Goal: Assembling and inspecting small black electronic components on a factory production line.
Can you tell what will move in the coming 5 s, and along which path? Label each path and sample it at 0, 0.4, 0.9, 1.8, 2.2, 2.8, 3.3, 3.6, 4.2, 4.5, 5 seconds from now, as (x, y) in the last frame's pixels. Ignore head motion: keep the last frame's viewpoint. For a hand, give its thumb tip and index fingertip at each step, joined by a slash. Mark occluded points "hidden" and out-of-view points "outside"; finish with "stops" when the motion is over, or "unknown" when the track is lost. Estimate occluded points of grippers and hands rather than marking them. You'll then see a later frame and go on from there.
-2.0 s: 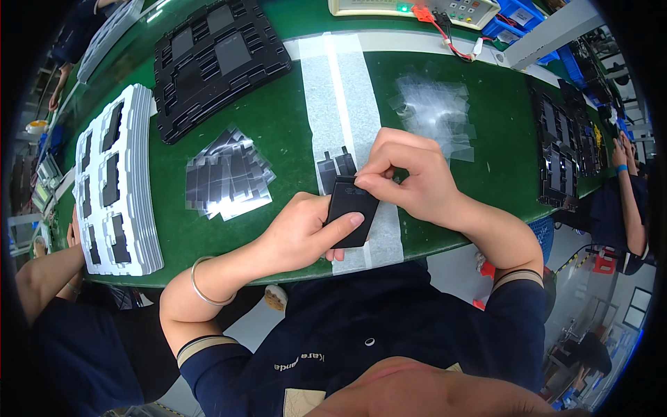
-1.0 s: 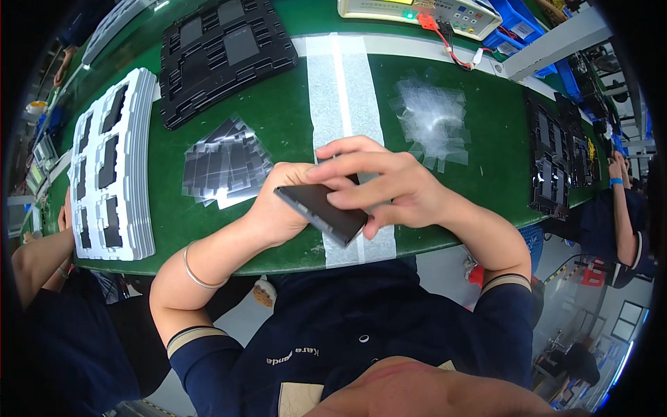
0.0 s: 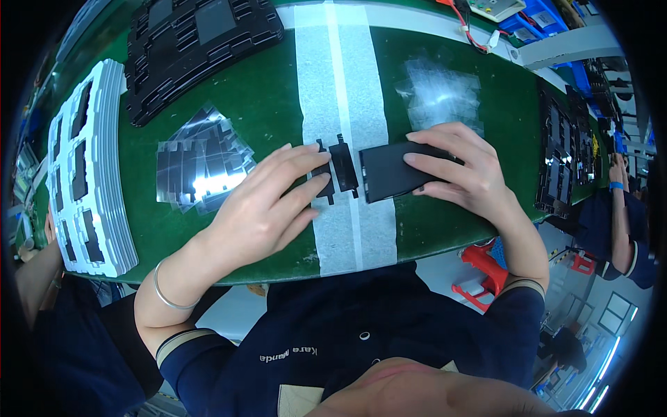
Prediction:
flat black battery: (404, 170) (404, 173) (408, 185) (395, 187) (395, 186) (394, 187) (392, 182) (393, 183) (392, 188) (357, 229) (352, 260)
black adhesive strip with tabs: (344, 167) (344, 167) (346, 180) (347, 182) (347, 182) (346, 182) (346, 179) (346, 178) (366, 167) (339, 200) (349, 229)
black adhesive strip with tabs: (323, 175) (323, 175) (323, 189) (326, 193) (326, 193) (325, 194) (326, 190) (326, 188) (346, 159) (335, 173) (347, 205)
left hand: (310, 213)/(325, 179) (313, 247)/(333, 195) (306, 258)/(330, 208) (313, 257)/(335, 211) stops
right hand: (421, 196)/(413, 159) (434, 194)/(419, 163) (438, 202)/(422, 171) (427, 203)/(411, 171) (428, 202)/(411, 170) (428, 203)/(410, 171) (427, 199)/(408, 166) (427, 200)/(409, 168) (418, 214)/(408, 196) (377, 246)/(376, 243) (387, 219)/(394, 214)

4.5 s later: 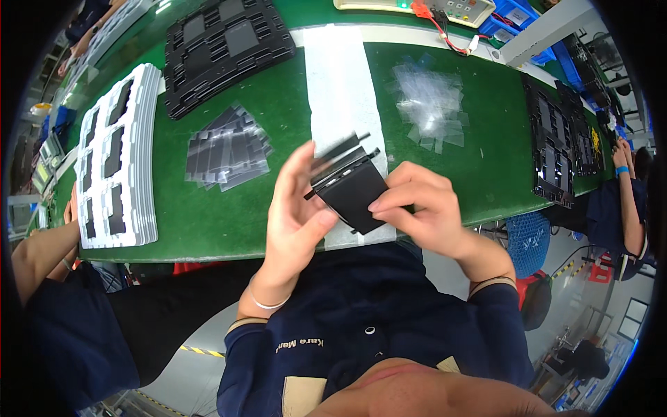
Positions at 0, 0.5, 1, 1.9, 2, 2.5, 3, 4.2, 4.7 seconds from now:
flat black battery: (356, 195) (353, 225) (355, 230) (361, 210) (359, 210) (342, 209) (338, 214) (354, 214) (347, 227)
black adhesive strip with tabs: (341, 170) (350, 197) (354, 205) (337, 200) (335, 196) (340, 196) (338, 211) (365, 195) (358, 204)
black adhesive strip with tabs: (338, 149) (347, 173) (384, 151) stops
left hand: (337, 211)/(312, 149) (352, 218)/(352, 193) (357, 226)/(357, 213) (345, 212)/(327, 209) (352, 215)/(332, 205) (351, 217)/(339, 186) (351, 216)/(349, 193) (354, 224)/(366, 215) (348, 233)/(362, 231)
right hand: (376, 215)/(373, 207) (380, 181)/(386, 178) (409, 175)/(409, 162) (360, 218)/(364, 208) (358, 218)/(364, 209) (355, 217)/(363, 199) (364, 204)/(370, 197) (355, 215)/(345, 197) (352, 235)/(334, 191)

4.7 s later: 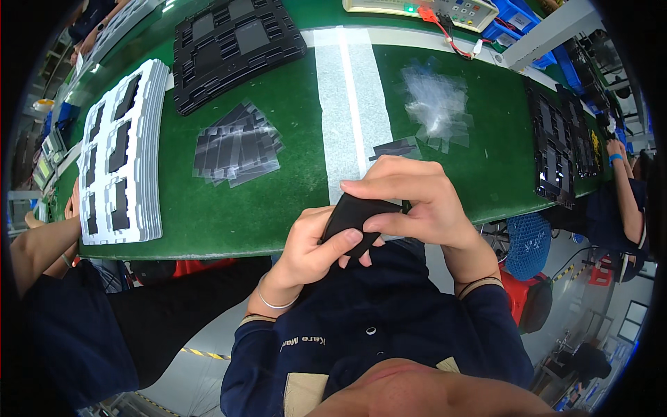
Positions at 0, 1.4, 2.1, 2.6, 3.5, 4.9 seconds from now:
flat black battery: (359, 224) (356, 206) (348, 207) (346, 208) (303, 183) (332, 214)
black adhesive strip with tabs: (370, 202) hidden (345, 179) (340, 176) (289, 145) (346, 174)
left hand: (359, 231)/(372, 229) (357, 215)/(366, 205) (353, 218)/(371, 199) (348, 217)/(374, 200) (317, 203)/(331, 155) (323, 222)/(357, 206)
right hand: (364, 232)/(348, 188) (353, 195)/(348, 187) (354, 186)/(357, 180) (391, 132)/(362, 167) (398, 197)/(388, 160) (404, 206)/(396, 193)

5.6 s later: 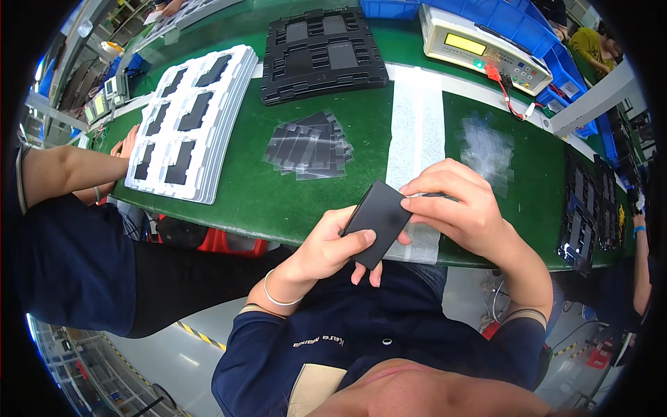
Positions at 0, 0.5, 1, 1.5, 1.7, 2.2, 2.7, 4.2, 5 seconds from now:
flat black battery: (376, 223) (391, 217) (397, 217) (403, 219) (404, 223) (402, 229) (404, 233) (398, 221) (390, 219)
black adhesive strip with tabs: (392, 191) (406, 185) (403, 190) (413, 194) hidden hidden hidden (390, 194) (390, 194)
left hand: (372, 232)/(397, 215) (383, 226)/(408, 215) (392, 229)/(410, 222) (394, 231)/(415, 228) (399, 234)/(418, 230) (397, 241)/(415, 233) (399, 245)/(413, 245) (396, 226)/(413, 221) (388, 228)/(406, 216)
right hand: (418, 213)/(415, 202) (428, 189)/(432, 190) (419, 209)/(422, 193) (410, 209)/(417, 184) (406, 205)/(414, 185) (414, 227)/(417, 189) (405, 209)/(408, 216) (403, 192)/(405, 192) (405, 192)/(408, 200)

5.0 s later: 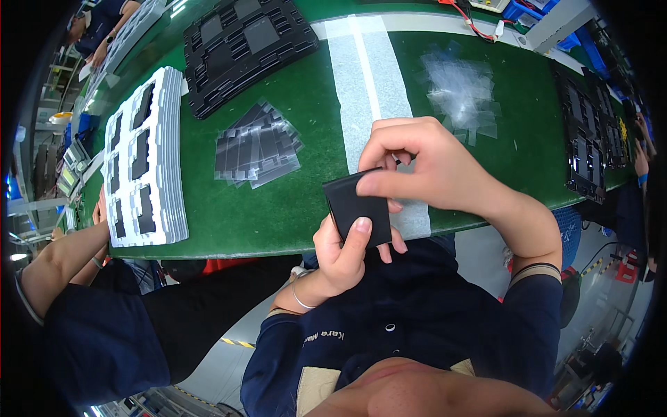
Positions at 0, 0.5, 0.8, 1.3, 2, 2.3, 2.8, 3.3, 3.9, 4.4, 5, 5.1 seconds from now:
flat black battery: (357, 210) (350, 204) (300, 188) (190, 70) (214, 63) stops
flat black battery: hidden (211, 28) (211, 28) (211, 28) (211, 28) (211, 28) (211, 28) (211, 28) (211, 28) (233, 19) (268, 8) (333, 59)
black adhesive strip with tabs: (351, 178) (336, 174) (283, 153) hidden hidden hidden hidden hidden hidden hidden hidden hidden
black adhesive strip with tabs: (402, 163) (402, 163) (411, 154) (397, 195) (365, 153) (377, 132) (388, 160) (385, 160) (381, 143) stops
clear backing film: hidden hidden hidden hidden (369, 155) (379, 134) (428, 100) (464, 76) hidden hidden hidden hidden
left hand: (360, 219)/(380, 195) (357, 215)/(366, 178) (318, 205)/(322, 162) (199, 74)/(192, 68) (231, 71)/(222, 60) (366, 143)/(367, 122) (384, 179)/(380, 173) (368, 159)/(365, 152) (336, 88)/(338, 63) (258, 10)/outside (281, 9)/(276, 3) (340, 62)/(335, 41)
right hand: (365, 174)/(373, 181) (390, 124)/(379, 144) (419, 179)/(409, 139) (407, 240)/(386, 220) (391, 162)/(379, 164) (405, 140)/(393, 144) (383, 174)/(400, 164) (458, 79)/(464, 70) (396, 335)/(414, 322) (398, 194)/(403, 193) (398, 143)/(395, 131) (404, 113)/(401, 86)

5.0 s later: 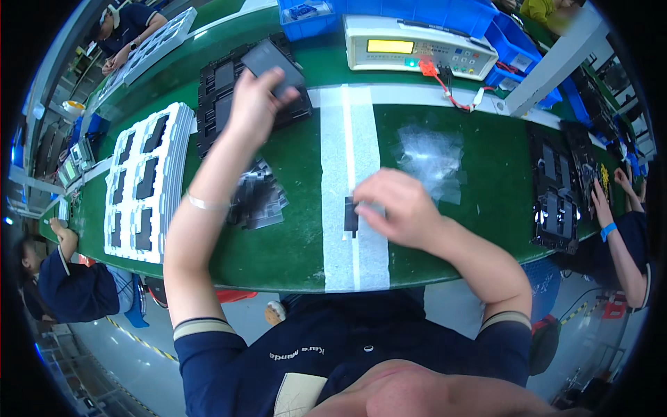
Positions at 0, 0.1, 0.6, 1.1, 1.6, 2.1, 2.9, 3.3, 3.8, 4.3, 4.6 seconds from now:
flat black battery: (273, 69) (319, 128) (344, 228) (354, 241) (357, 254) (358, 242) (339, 213) (334, 262) (337, 262) (386, 203) (396, 217)
left hand: (283, 72)/(280, 64) (324, 132)/(323, 110) (346, 226)/(365, 225) (351, 235)/(366, 246) (353, 251)/(367, 270) (358, 241)/(363, 254) (339, 225)/(350, 224) (345, 241)/(356, 234) (347, 236)/(358, 220) (324, 233)/(333, 216) (327, 262)/(342, 225)
right hand: (365, 207)/(362, 197) (372, 182)/(372, 158) (365, 213)/(368, 207) (379, 202)/(355, 200) (393, 223)/(333, 185) (372, 206)/(367, 198) (366, 258)/(339, 218) (371, 284)/(338, 253) (367, 280)/(340, 250) (405, 229)/(392, 192) (423, 237)/(408, 208)

